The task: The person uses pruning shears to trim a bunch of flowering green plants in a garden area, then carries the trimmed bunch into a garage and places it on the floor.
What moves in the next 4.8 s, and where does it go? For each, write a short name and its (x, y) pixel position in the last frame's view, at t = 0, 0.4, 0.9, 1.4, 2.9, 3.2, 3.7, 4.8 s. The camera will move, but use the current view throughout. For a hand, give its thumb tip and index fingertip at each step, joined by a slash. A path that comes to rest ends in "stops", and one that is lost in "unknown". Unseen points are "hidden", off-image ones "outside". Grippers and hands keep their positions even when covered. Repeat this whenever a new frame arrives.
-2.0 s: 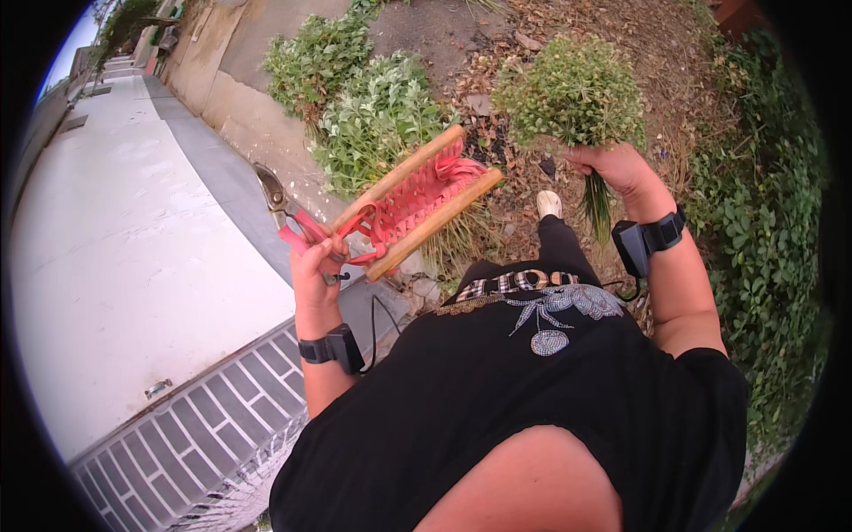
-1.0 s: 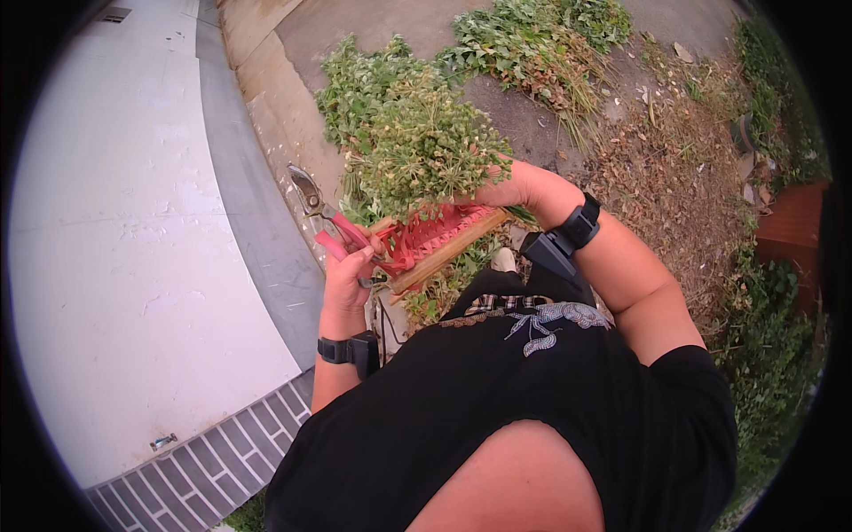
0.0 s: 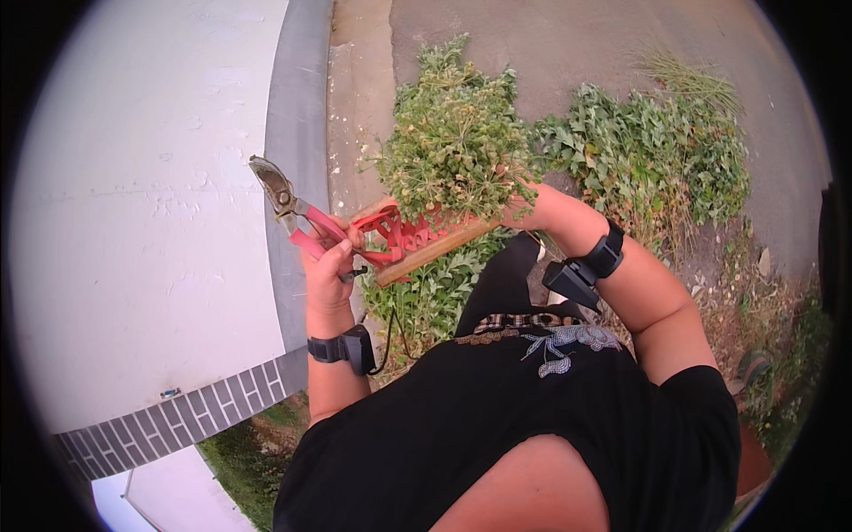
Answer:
pruning shears with pink handles: (296, 215) (323, 90) (314, 1) outside outside outside outside outside
bunch of flowering green plants: (459, 157) (430, 5) outside outside outside outside outside outside
wooden folding stool with red woven seat: (419, 239) (416, 89) outside outside outside outside outside outside
left hand: (344, 246)/(343, 226) (355, 114)/(359, 101) (351, 2)/(349, 2) outside outside outside outside outside
right hand: (478, 210)/(448, 190) (429, 43)/(419, 40) outside outside outside outside outside outside

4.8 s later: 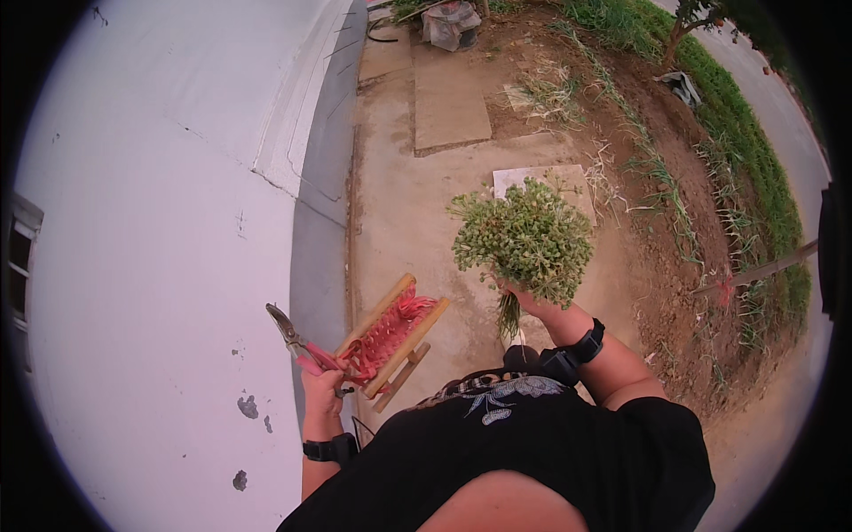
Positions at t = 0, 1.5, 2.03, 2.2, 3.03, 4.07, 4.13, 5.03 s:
pruning shears with pink handles: (298, 346) (328, 87) (367, 45) (370, 35) (395, 18) (413, 67) (411, 61) outside
bunch of flowering green plants: (526, 246) (473, 36) (475, 7) (476, 3) (446, 7) (454, 24) (452, 21) outside
wooden folding stool with red woven seat: (390, 335) (375, 118) (405, 73) (406, 62) (423, 40) (439, 84) stops
left hand: (339, 372)/(334, 358) (342, 99)/(342, 97) (379, 52)/(379, 52) (382, 41)/(382, 40) (409, 20)/(408, 20) (425, 69)/(422, 70) (423, 63)/(420, 64) outside
right hand: (495, 277)/(493, 265) (454, 48)/(455, 51) (461, 18)/(462, 19) (459, 14)/(460, 15) (438, 13)/(443, 16) (445, 31)/(450, 34) (444, 28)/(449, 31) outside

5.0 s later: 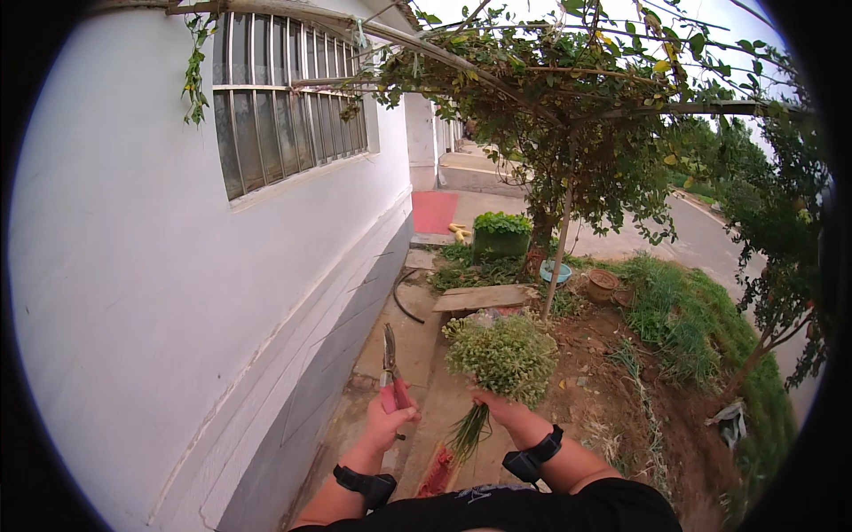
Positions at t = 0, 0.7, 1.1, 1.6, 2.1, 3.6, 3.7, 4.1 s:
pruning shears with pink handles: (391, 374) (380, 376) (489, 352) (561, 362) (535, 381) (539, 378) (539, 382) hidden
bunch of flowering green plants: (499, 362) (540, 361) (602, 345) (654, 324) (625, 322) (585, 354) (579, 357) (563, 367)
left hand: (413, 414)/(409, 392) (389, 395)/(402, 395) (497, 379)/(501, 371) (567, 401)/(567, 382) (535, 421)/(545, 406) (550, 385)/(543, 366) (550, 386)/(546, 366) (536, 386)/(537, 362)
right hand: (470, 394)/(470, 397) (502, 390)/(501, 383) (569, 378)/(566, 370) (627, 342)/(615, 348) (599, 343)/(581, 340) (563, 384)/(558, 385) (560, 389)/(553, 376) (546, 401)/(543, 382)

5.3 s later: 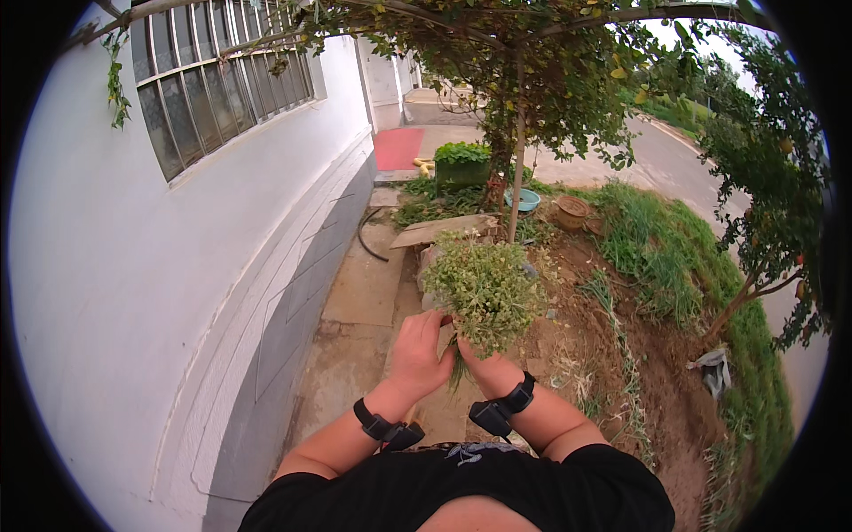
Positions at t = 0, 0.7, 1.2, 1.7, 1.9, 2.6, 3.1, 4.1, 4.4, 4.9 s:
pruning shears with pink handles: hidden (407, 307) (457, 255) (459, 256) (480, 249) (465, 292) (470, 287) (537, 309) (570, 307) (584, 311)
bunch of flowering green plants: (482, 293) (477, 302) (451, 317) (409, 299) (366, 303) (393, 285) (378, 291) (443, 248) (489, 248) (515, 302)
left hand: (448, 348)/(444, 322) (442, 336)/(435, 316) (447, 353)/(446, 332) (433, 341)/(428, 330) (399, 324)/(398, 325) (414, 319)/(417, 321) (419, 318)/(422, 317) (465, 296)/(459, 294) (497, 283)/(490, 283) (508, 321)/(509, 312)
right hand: (435, 322)/(427, 310) (414, 336)/(408, 317) (423, 345)/(414, 324) (421, 327)/(421, 295) (447, 304)/(453, 276) (481, 320)/(478, 280) (458, 305)/(443, 292) (528, 329)/(516, 324) (559, 324)/(552, 322) (563, 327)/(564, 324)

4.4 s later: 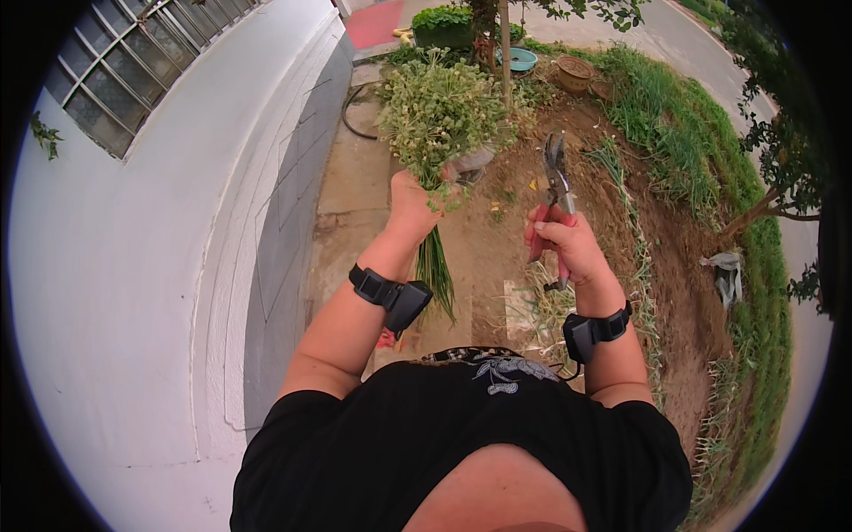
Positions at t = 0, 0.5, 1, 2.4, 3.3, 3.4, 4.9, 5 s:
pruning shears with pink handles: (556, 199) (576, 205) (535, 173) (689, 163) (705, 202) (705, 210) (637, 235) (638, 234)
bunch of flowering green plants: (437, 126) (492, 186) (506, 243) (588, 211) (568, 234) (575, 237) (595, 300) (588, 303)
left hand: (452, 171)/(445, 170) (482, 210)/(486, 198) (479, 223)/(502, 212) (623, 237)/(620, 250) (588, 255)/(578, 245) (584, 257)/(575, 245) (611, 313)/(606, 295) (608, 315)/(602, 296)
right hand: (540, 223)/(533, 218) (548, 225)/(550, 220) (553, 223)/(529, 218) (674, 162)/(669, 161) (689, 217)/(690, 218) (689, 225)/(690, 223) (637, 276)/(632, 268) (638, 277)/(634, 269)

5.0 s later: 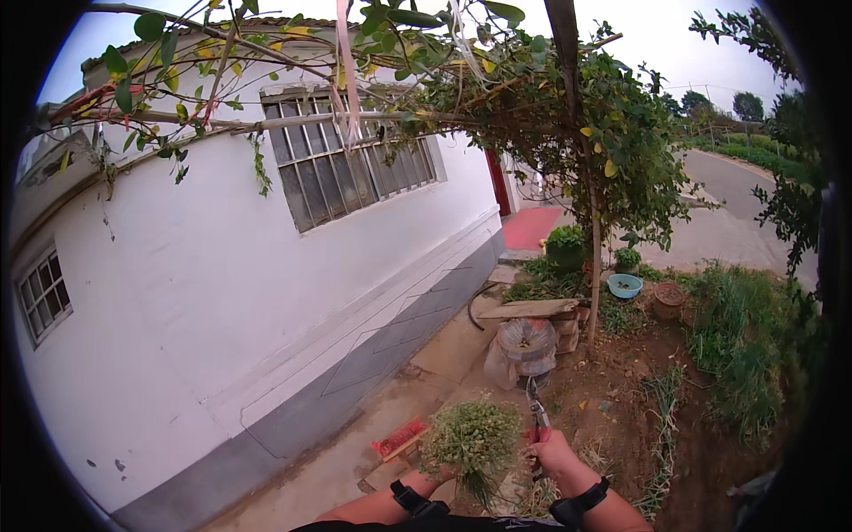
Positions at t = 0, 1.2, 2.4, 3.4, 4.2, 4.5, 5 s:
pruning shears with pink handles: (538, 414) (454, 418) outside outside outside outside outside
bunch of flowering green plants: (474, 443) (292, 500) outside hidden hidden outside outside
left hand: (485, 459)/(494, 449) (307, 514)/(297, 501) outside unknown
right hand: (526, 446)/(525, 439) (442, 449)/(443, 438) outside outside outside outside outside

